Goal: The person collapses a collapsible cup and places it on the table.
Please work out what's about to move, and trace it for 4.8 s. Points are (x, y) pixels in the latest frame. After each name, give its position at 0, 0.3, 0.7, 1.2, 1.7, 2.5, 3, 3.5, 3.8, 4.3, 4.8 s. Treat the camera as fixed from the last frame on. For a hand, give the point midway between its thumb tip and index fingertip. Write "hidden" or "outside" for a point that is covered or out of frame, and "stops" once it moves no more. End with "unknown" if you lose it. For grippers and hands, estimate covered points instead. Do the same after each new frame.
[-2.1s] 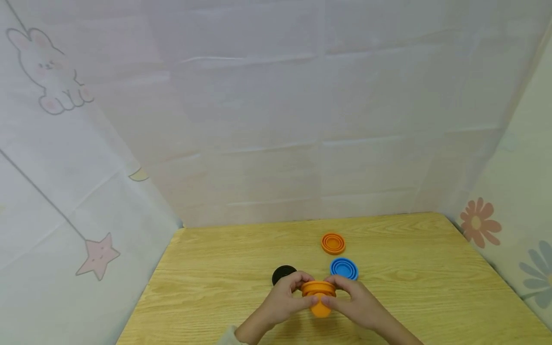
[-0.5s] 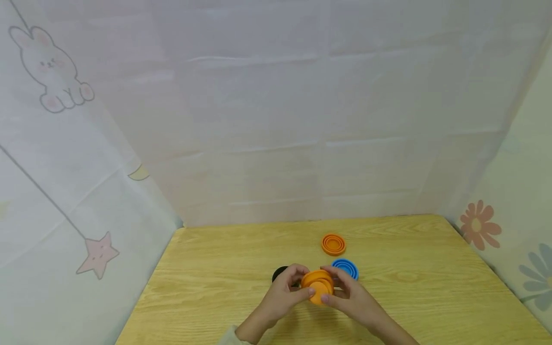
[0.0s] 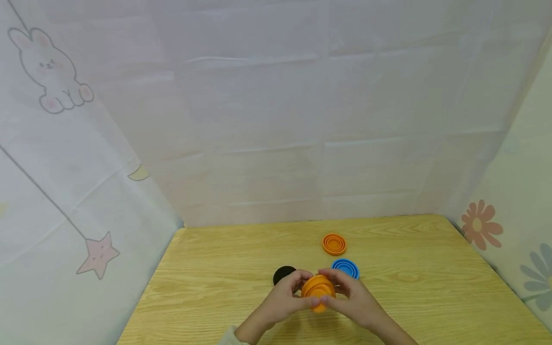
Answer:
orange collapsible cup: (318, 292) (317, 285) (317, 281) (319, 284) (318, 279) (319, 294) stops
left hand: (311, 289) (307, 282) (307, 280) (308, 280) (304, 277) (306, 282) (306, 285) (307, 282) (308, 286) stops

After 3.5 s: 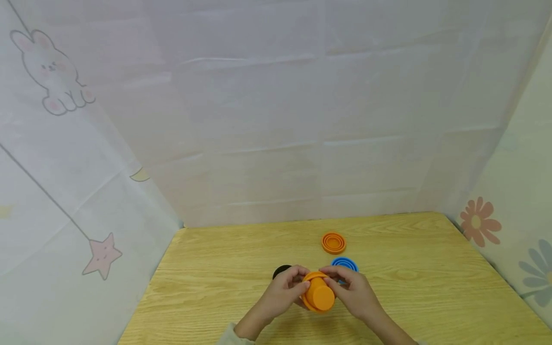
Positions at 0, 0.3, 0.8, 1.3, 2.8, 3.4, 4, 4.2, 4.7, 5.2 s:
orange collapsible cup: (318, 292) (319, 292) (318, 295) (318, 292) (316, 285) (315, 283) (317, 285) (315, 287) (312, 278) (316, 285)

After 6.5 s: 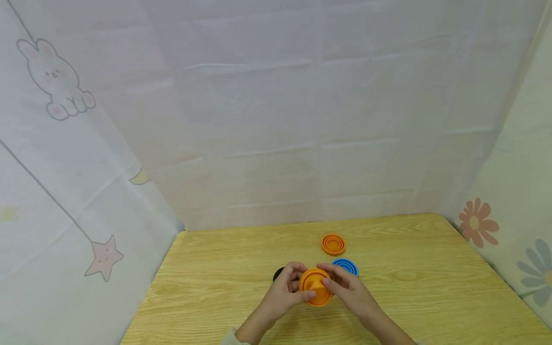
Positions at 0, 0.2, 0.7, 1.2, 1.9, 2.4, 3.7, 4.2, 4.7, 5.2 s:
left hand: (305, 280) (304, 281) (306, 281) (305, 284) (306, 280) (304, 282) (300, 280) (305, 294) (303, 289) (296, 266)
right hand: (314, 272) (313, 276) (312, 280) (311, 283) (314, 276) (312, 280) (317, 277) (316, 276) (319, 271) (321, 264)

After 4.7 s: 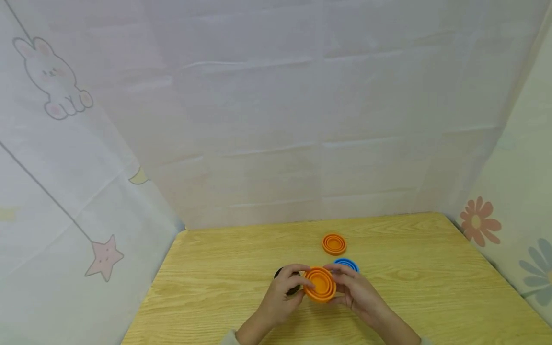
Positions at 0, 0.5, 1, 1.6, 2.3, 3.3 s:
orange collapsible cup: (320, 285) (320, 277) (315, 273) (303, 261) (294, 252) (287, 248)
left hand: (304, 289) (297, 266) (298, 266) (287, 255) (279, 247) (271, 244)
right hand: (320, 271) (322, 264) (316, 259) (305, 250) (296, 242) (289, 238)

